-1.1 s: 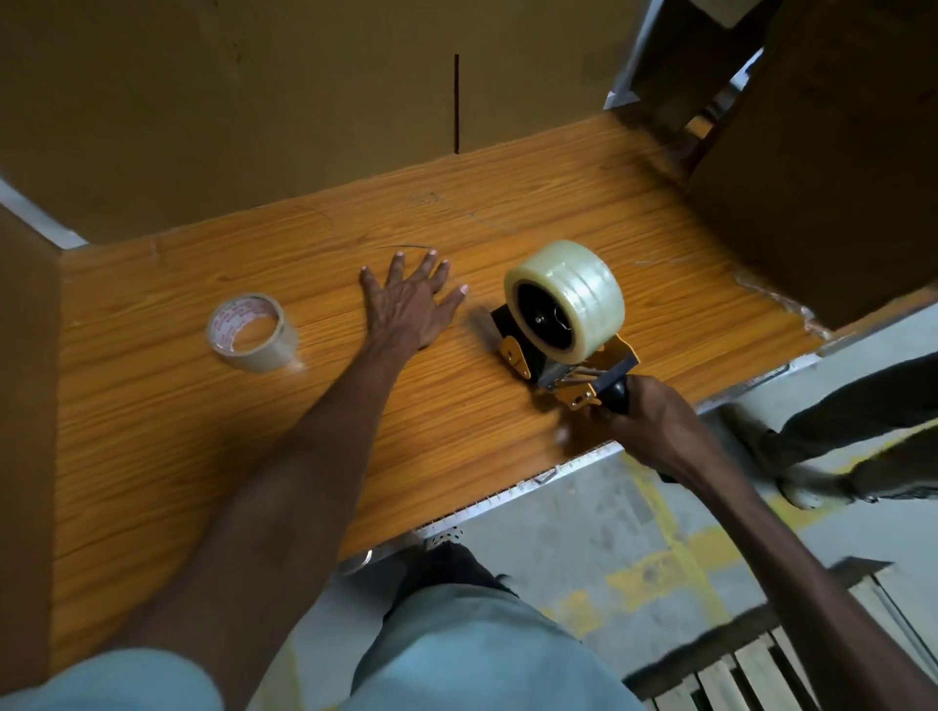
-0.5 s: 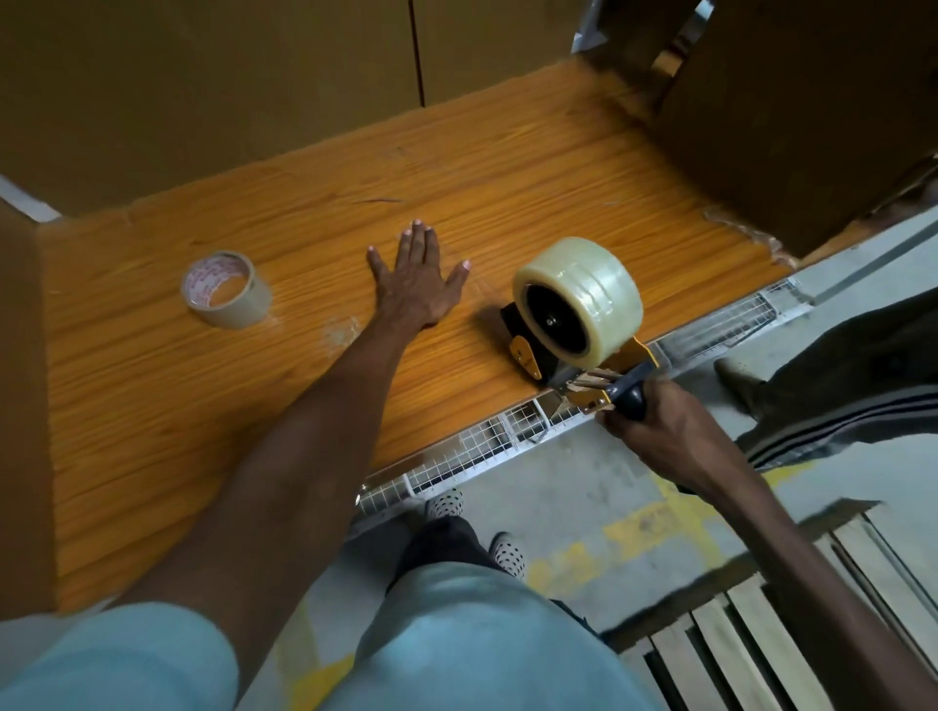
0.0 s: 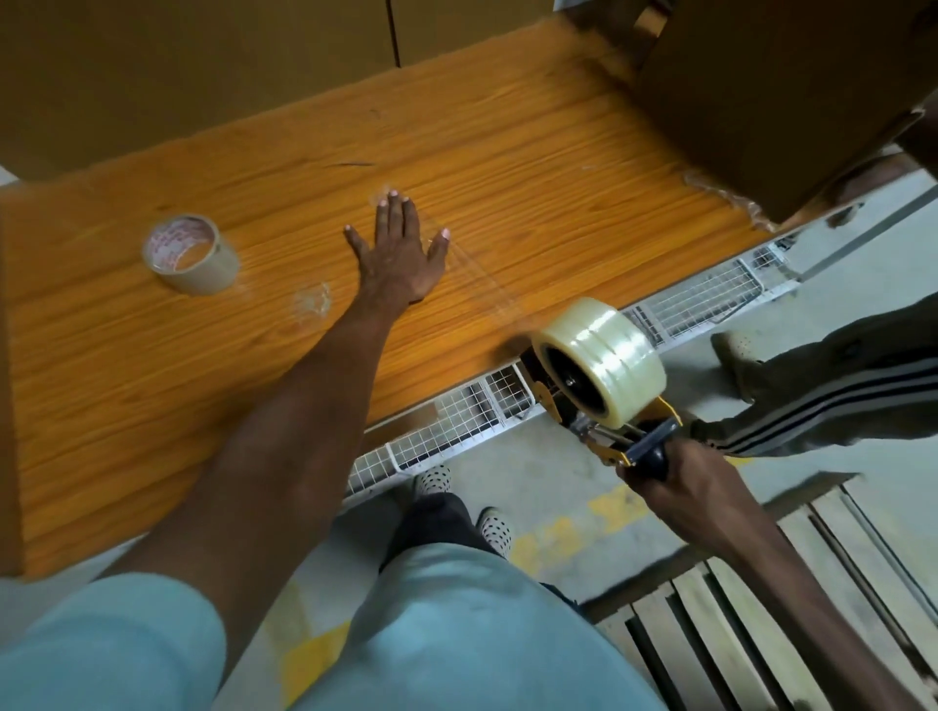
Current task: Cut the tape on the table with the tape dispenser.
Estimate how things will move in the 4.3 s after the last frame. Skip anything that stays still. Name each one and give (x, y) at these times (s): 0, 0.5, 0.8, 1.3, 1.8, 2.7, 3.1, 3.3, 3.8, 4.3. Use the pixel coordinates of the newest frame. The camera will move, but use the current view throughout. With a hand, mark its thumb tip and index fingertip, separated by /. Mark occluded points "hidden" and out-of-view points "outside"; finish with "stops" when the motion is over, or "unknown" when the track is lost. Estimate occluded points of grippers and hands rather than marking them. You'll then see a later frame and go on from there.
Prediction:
orange and black tape dispenser with clear tape roll: (598, 388) (584, 389) (599, 426) (673, 307) (565, 199) (470, 98) (475, 93) (487, 87) (502, 74) (475, 114)
left hand: (444, 231)/(402, 201) (444, 233)/(401, 203) (443, 233)/(402, 204) (440, 234)/(413, 204) (439, 242)/(405, 202) (440, 240)/(395, 199) (440, 240)/(394, 197) (436, 234)/(390, 190) (430, 219)/(384, 176) (431, 224)/(383, 181)
right hand: (622, 465)/(639, 481) (584, 455)/(596, 466) (590, 490)/(605, 517) (637, 385)/(643, 400) (552, 277)/(552, 281) (480, 162)/(486, 177) (477, 161)/(494, 171) (485, 151)/(501, 162) (495, 143)/(502, 155) (468, 161)/(494, 181)

